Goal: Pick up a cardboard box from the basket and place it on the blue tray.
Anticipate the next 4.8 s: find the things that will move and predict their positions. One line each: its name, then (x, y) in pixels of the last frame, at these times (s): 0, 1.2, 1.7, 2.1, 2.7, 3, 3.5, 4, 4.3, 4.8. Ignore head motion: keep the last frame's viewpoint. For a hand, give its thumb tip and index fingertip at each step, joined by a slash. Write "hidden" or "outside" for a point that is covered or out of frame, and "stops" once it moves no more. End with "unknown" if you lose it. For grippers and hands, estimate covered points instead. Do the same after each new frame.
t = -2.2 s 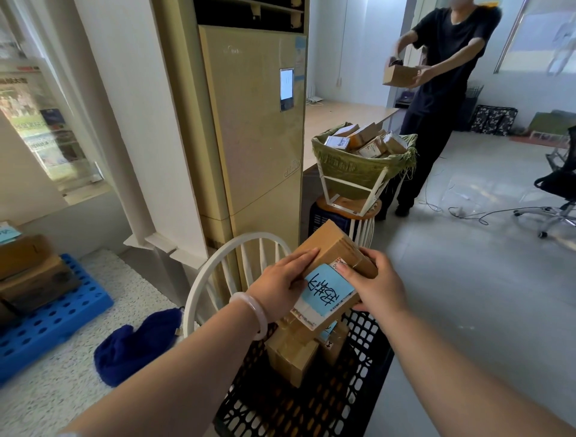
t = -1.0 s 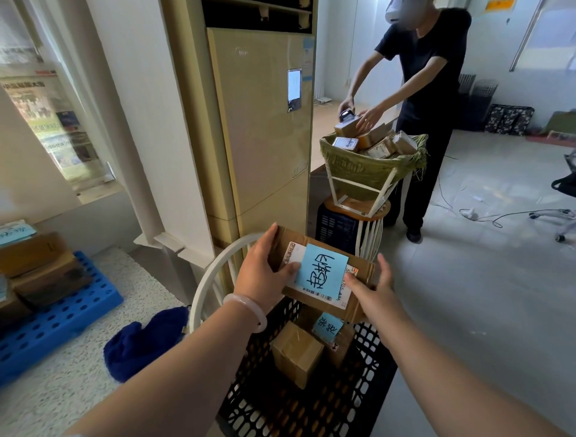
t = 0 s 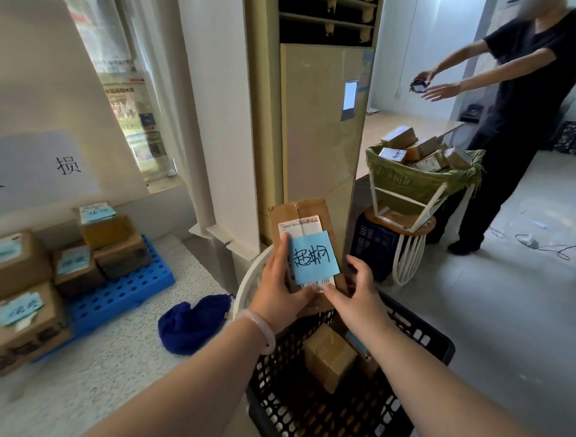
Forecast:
wide cardboard box with blue 超期 note: (308, 255) (7, 379) outside outside outside outside outside outside stops
left hand: (314, 288)/(284, 230) outside outside outside outside outside outside outside outside (130, 374)/(136, 317)
right hand: (322, 282)/(344, 256) outside outside outside outside outside outside outside outside (134, 385)/(156, 329)

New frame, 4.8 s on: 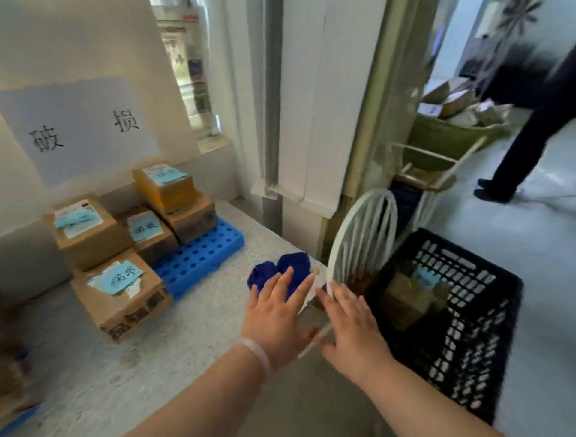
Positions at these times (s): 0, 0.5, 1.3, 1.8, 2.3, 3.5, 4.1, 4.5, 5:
narrow cardboard box with blue 破损 note: (404, 300) (404, 300) (414, 302) (427, 302) (460, 272) (473, 229) (465, 221) (460, 215) (437, 226)
left hand: (321, 319)/(313, 267) (446, 308)/(433, 273) (415, 295)/(398, 273) (431, 279)/(410, 278) (464, 264)/(438, 248) (495, 238)/(427, 215) (463, 223)/(426, 208) (506, 229)/(425, 204) (438, 234)/(426, 207)
right hand: (313, 330)/(321, 279) (457, 327)/(469, 294) (424, 299)/(434, 297) (457, 297)/(454, 301) (485, 272)/(484, 276) (527, 231)/(498, 223) (503, 237)/(504, 218) (516, 231)/(487, 216) (463, 237)/(471, 202)

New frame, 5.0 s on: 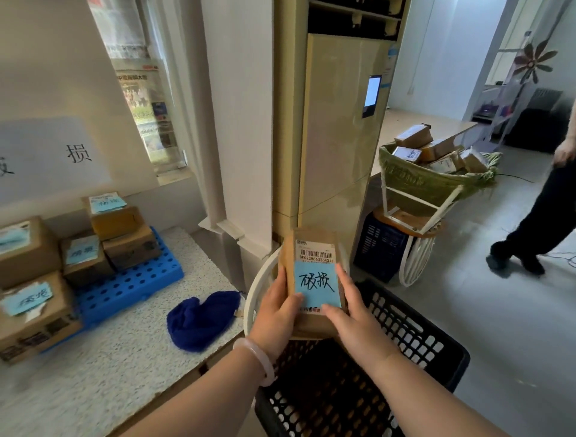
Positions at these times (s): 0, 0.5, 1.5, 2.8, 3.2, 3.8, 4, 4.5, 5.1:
narrow cardboard box with blue 破损 note: (311, 283) (199, 282) (93, 257) (91, 252) (84, 245) (78, 236) (74, 240) stops
left hand: (301, 293)/(293, 261) (180, 300)/(151, 258) (60, 252)/(34, 234) (58, 261)/(43, 246) (58, 261)/(48, 244) (60, 255)/(43, 230) (70, 268)/(58, 245) (177, 303)/(178, 262) (325, 343)/(328, 297)
right hand: (322, 299)/(337, 261) (187, 293)/(194, 257) (63, 248)/(69, 226) (70, 265)/(61, 242) (67, 271)/(57, 238) (55, 267)/(59, 229) (75, 288)/(79, 248) (152, 327)/(174, 275) (325, 363)/(354, 322)

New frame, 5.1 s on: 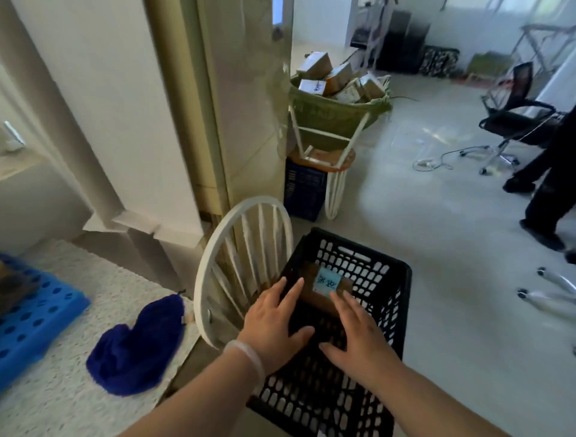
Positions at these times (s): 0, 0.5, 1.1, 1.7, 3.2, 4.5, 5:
taped cardboard box with blue 破损 note and small red-marked sticker: (324, 287) (324, 287) (320, 282) (321, 300) (308, 220) outside outside
left hand: (313, 322)/(300, 271) (342, 301)/(324, 271) (332, 296)/(315, 281) (328, 304)/(312, 284) (326, 249)/(252, 221) outside outside
right hand: (317, 340)/(332, 287) (348, 300)/(360, 272) (332, 284)/(338, 267) (333, 295)/(337, 291) (321, 228)/(330, 221) outside outside

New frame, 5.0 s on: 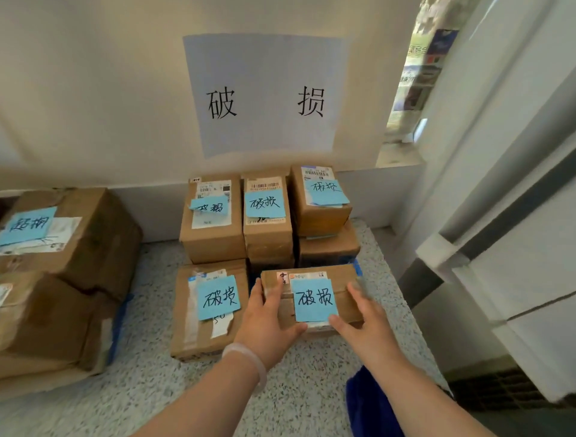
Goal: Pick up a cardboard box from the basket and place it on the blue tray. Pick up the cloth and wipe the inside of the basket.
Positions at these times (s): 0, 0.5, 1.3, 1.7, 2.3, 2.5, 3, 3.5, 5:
taped cardboard box with blue 破损 note and small red-marked sticker: (312, 297) (304, 286) (312, 299) stops
left hand: (305, 316)/(278, 270) (300, 310)/(280, 270) (325, 385)/(319, 326) outside unknown
right hand: (331, 316)/(349, 279) (320, 301)/(339, 267) (318, 399)/(340, 341) outside unknown

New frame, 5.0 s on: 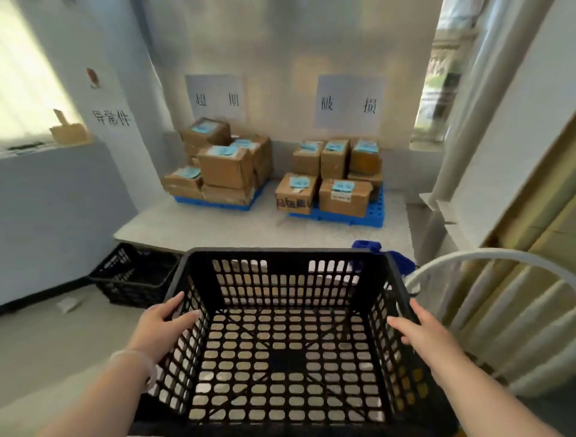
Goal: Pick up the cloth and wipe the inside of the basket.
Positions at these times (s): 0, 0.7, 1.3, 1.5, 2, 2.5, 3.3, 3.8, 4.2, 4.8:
black plastic basket: (290, 347) (241, 248) (238, 222) (237, 217) (241, 210) (241, 210) (241, 210) (241, 210) (241, 210) (232, 188)
dark blue cloth: (387, 255) (387, 255) (387, 255) (387, 255) (387, 255) (371, 256) (351, 238) (284, 172) (239, 205) (228, 184)
left hand: (200, 315)/(186, 295) (175, 209)/(167, 198) (189, 191)/(183, 183) (191, 187)/(186, 177) (229, 197)/(229, 177) (292, 208)/(291, 189) (285, 215)/(286, 198) (222, 191)/(228, 170) (200, 180)/(201, 160) (184, 161)/(190, 152)
right hand: (385, 316)/(409, 295) (310, 214)/(327, 201) (284, 203)/(301, 197) (277, 202)/(299, 192) (270, 202)/(291, 183) (347, 230)/(365, 220) (355, 214)/(349, 209) (275, 141)/(279, 135) (230, 178)/(241, 175) (207, 190)/(215, 169)

